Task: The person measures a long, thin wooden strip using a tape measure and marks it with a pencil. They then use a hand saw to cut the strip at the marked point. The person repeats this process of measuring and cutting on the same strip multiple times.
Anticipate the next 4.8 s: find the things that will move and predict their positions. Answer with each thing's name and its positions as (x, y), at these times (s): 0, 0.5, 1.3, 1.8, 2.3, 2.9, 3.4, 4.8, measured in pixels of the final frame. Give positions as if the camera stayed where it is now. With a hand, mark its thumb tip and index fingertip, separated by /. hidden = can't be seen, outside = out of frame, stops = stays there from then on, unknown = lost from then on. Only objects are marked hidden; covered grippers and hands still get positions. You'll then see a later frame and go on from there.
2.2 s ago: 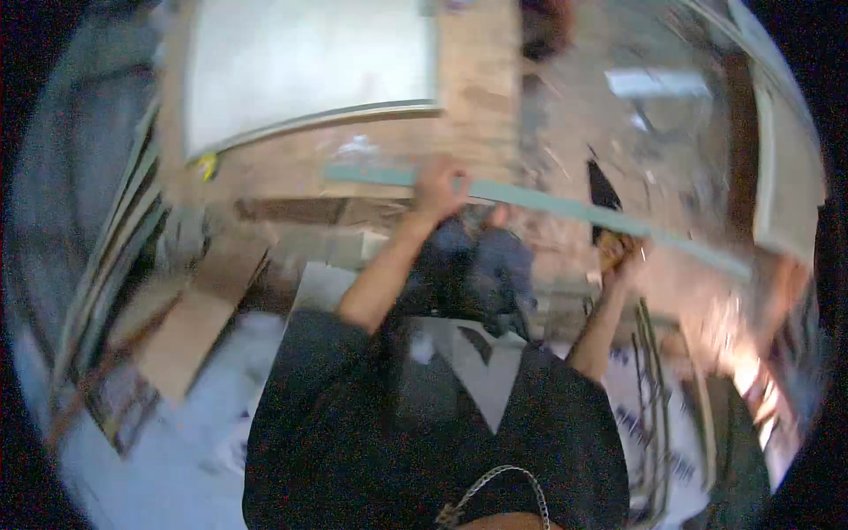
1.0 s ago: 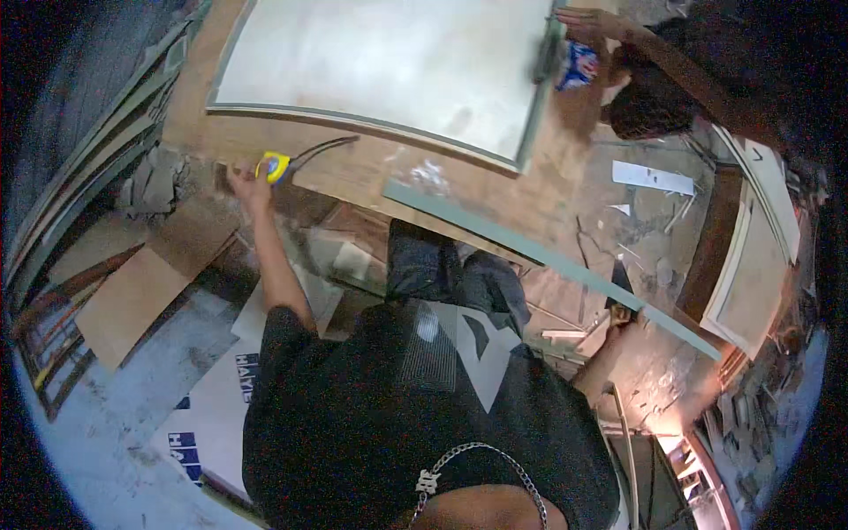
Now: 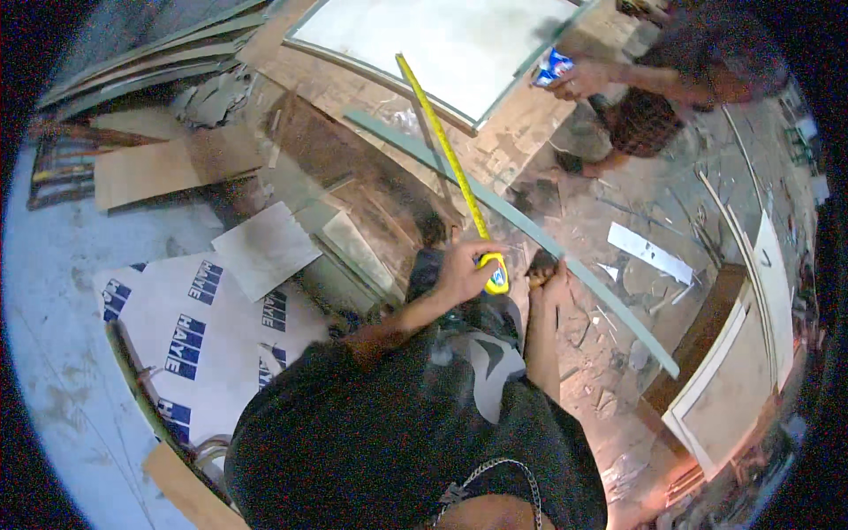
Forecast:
long thin green wooden strip: (530, 229) (509, 209) (471, 175) (482, 180) (463, 167) (463, 167) (463, 167) (434, 156)
yellow tape measure: (493, 273) (484, 189) (440, 156) (460, 151) (468, 143) (491, 191) (523, 208) (477, 149)
hand saw with yellow handle: (541, 269) (520, 256) (538, 265) (567, 191) (532, 124) (550, 147) (572, 201) (545, 154)
left hand: (496, 263)/(502, 250) (487, 183)/(491, 172) (447, 159)/(454, 152) (463, 146)/(468, 138) (478, 142)/(481, 131) (392, 103)/(399, 87) (330, 99)/(325, 99) (309, 100)/(303, 94)
right hand: (565, 255)/(561, 263) (542, 232)/(541, 240) (512, 263)/(507, 272) (477, 196)/(505, 188) (459, 165)/(479, 142) (477, 213)/(507, 193) (513, 221)/(554, 224) (495, 184)/(522, 171)

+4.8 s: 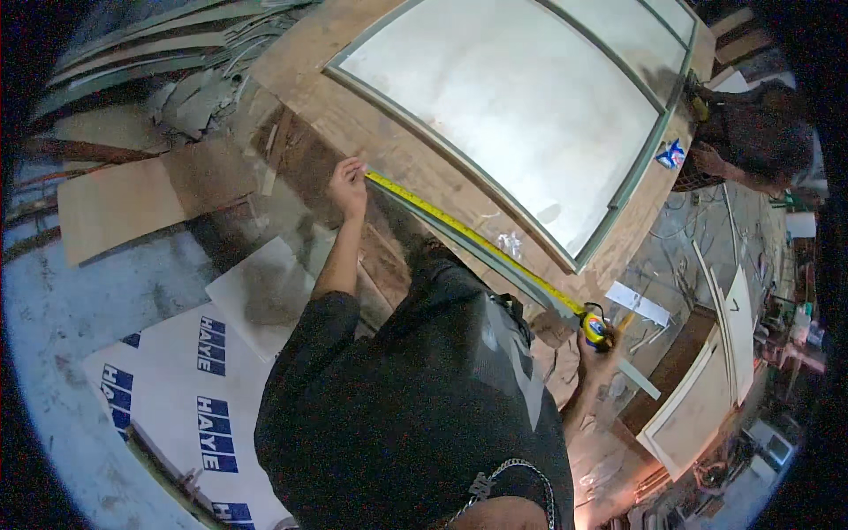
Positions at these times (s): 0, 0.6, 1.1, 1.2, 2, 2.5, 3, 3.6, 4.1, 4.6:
long thin green wooden strip: (519, 278) (535, 294) (531, 293) (530, 293) (540, 298) (539, 295) (537, 299) (534, 296) (534, 288) (532, 286)
yellow tape measure: (596, 327) (569, 315) (560, 312) (558, 315) (563, 316) (567, 316) (559, 317) (559, 315) (572, 317) (572, 328)
hand saw with yellow handle: (628, 315) (612, 307) (612, 308) (612, 311) (607, 315) (607, 315) (605, 321) (608, 317) (612, 308) (629, 318)
left hand: (363, 169)/(355, 159) (355, 157)/(357, 154) (355, 165)/(352, 164) (354, 166)/(354, 167) (368, 153)/(362, 150) (373, 152)/(364, 147) (376, 155)/(373, 151) (373, 155)/(369, 154) (380, 158)/(372, 148) (386, 162)/(387, 150)
right hand: (583, 331)/(606, 323) (563, 319)/(584, 313) (555, 321)/(577, 315) (553, 323)/(575, 318) (569, 317)/(577, 316) (571, 319)/(580, 317) (562, 324)/(578, 315) (558, 322)/(581, 311) (560, 319)/(583, 314) (591, 325)/(610, 325)

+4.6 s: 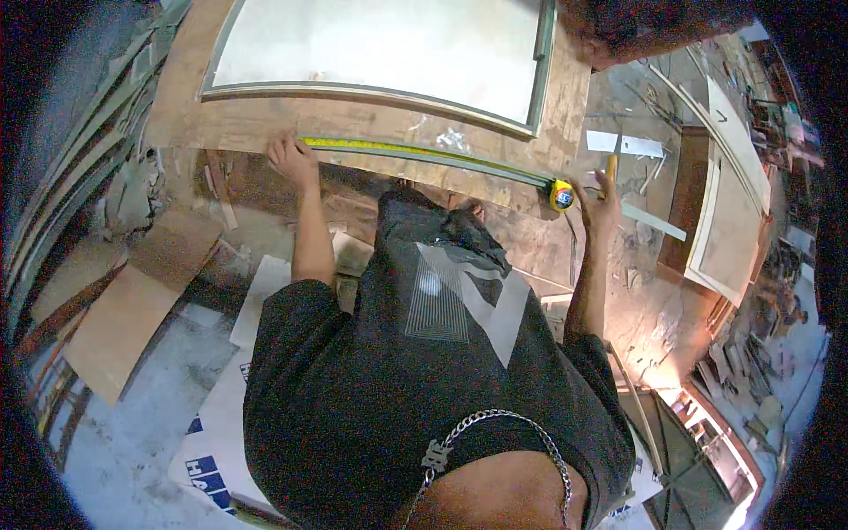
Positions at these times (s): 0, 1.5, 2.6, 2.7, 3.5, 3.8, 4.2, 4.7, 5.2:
long thin green wooden strip: (501, 172) (507, 174) (487, 181) (488, 180) (481, 185) (477, 185) (503, 181) (581, 214) (591, 224)
yellow tape measure: (562, 195) (560, 197) (552, 194) (552, 193) (404, 139) (413, 128) stops
hand saw with yellow handle: (613, 159) (497, 311) (565, 218) (566, 217) (586, 221) (589, 221) (586, 223) (618, 216) (621, 253)
left hand: (297, 139)/(291, 129) (326, 139)/(328, 134) (302, 136)/(301, 134) (303, 135)/(301, 133) (209, 112)/(202, 105) (290, 137)/(287, 125) (368, 171)/(364, 153) (452, 184)/(455, 169) (551, 198)/(557, 186)
right hand: (578, 183)/(598, 175) (484, 323)/(480, 319) (540, 197)/(574, 201) (537, 196)/(573, 201) (534, 185)/(570, 194) (535, 185)/(569, 194) (572, 202)/(590, 214) (639, 230)/(634, 226) (644, 256)/(638, 251)

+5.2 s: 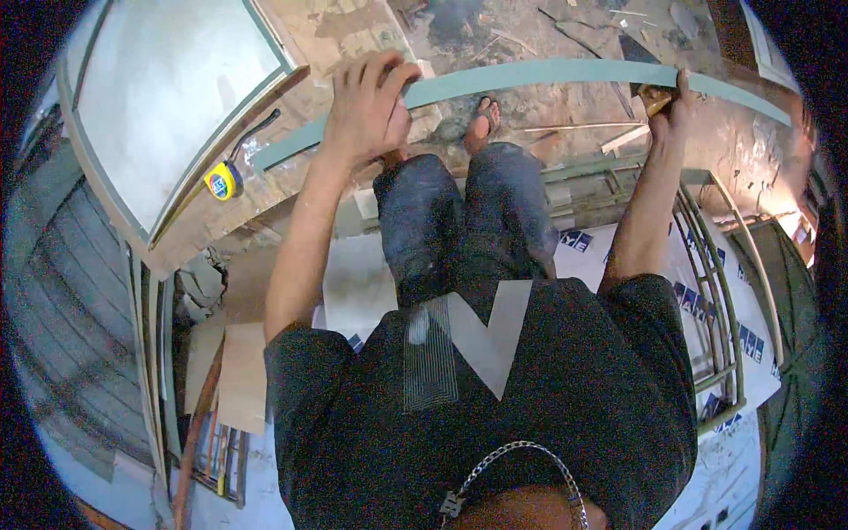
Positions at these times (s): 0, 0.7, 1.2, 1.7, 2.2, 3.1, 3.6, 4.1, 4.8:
long thin green wooden strip: (543, 70) (544, 70) (526, 69) (537, 61) (736, 128) (467, 157) (407, 164) (481, 89) (457, 73)
hand saw with yellow handle: (645, 79) (679, 132) (649, 218) (487, 124) (607, 164) (639, 167) (565, 119) (508, 30) (724, 120)
left hand: (410, 97)/(413, 70) (430, 91)/(425, 71) (443, 86)/(438, 60) (436, 82)/(430, 59) (588, 149)/(600, 119) (601, 248)/(583, 238) (509, 162)/(485, 148) (472, 84)/(446, 73) (423, 81)/(405, 44)
right hand: (683, 75)/(671, 69) (693, 147)/(695, 153) (650, 202)/(652, 196) (481, 73)/(488, 71) (614, 135)/(627, 123) (649, 233)/(642, 217) (597, 172)/(573, 142) (554, 75)/(537, 58) (727, 190)/(729, 183)

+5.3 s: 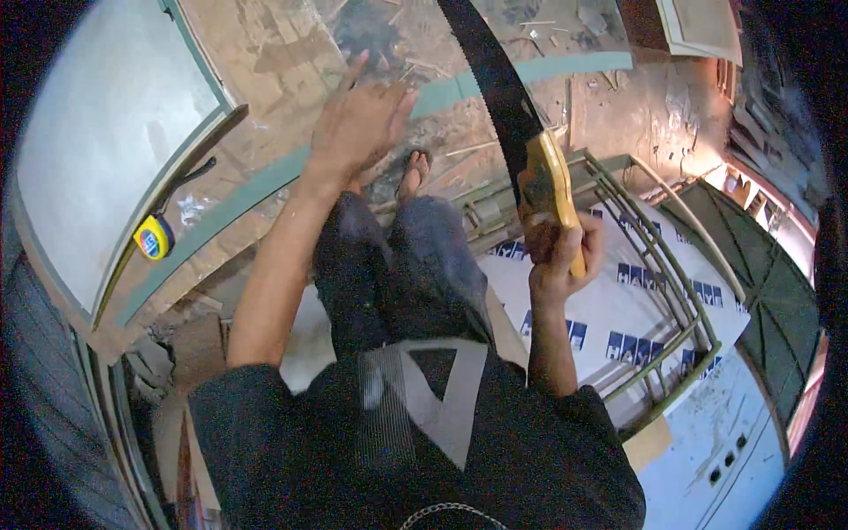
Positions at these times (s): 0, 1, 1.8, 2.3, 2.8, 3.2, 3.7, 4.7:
long thin green wooden strip: (398, 107) (396, 107) (395, 107) (393, 109) (387, 108) stops
hand saw with yellow handle: (521, 132) (488, 126) (485, 119) (482, 114) (477, 116) (482, 142) (482, 123) (486, 131)
right hand: (577, 231)/(566, 222) (540, 212)/(535, 204) (540, 203)/(532, 205) (530, 201)/(524, 205) (521, 199)/(518, 204) (524, 245)/(526, 236) (518, 214)/(520, 208) (526, 220)/(524, 216)

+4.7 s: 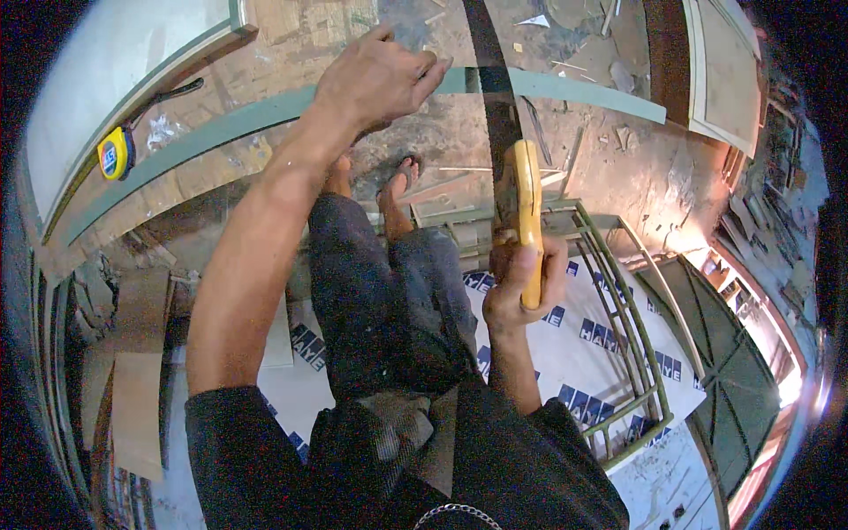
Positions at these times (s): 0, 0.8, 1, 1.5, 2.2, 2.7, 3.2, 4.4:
hand saw with yellow handle: (507, 132) (532, 92) (517, 96) (504, 92) (500, 64) (504, 66) (505, 102) (513, 133)
right hand: (527, 241)/(523, 238) (562, 196)/(544, 198) (556, 203)/(538, 206) (535, 193)/(524, 203) (547, 151)/(525, 170) (545, 148)/(519, 175) (538, 188)/(517, 201) (545, 212)/(520, 219)

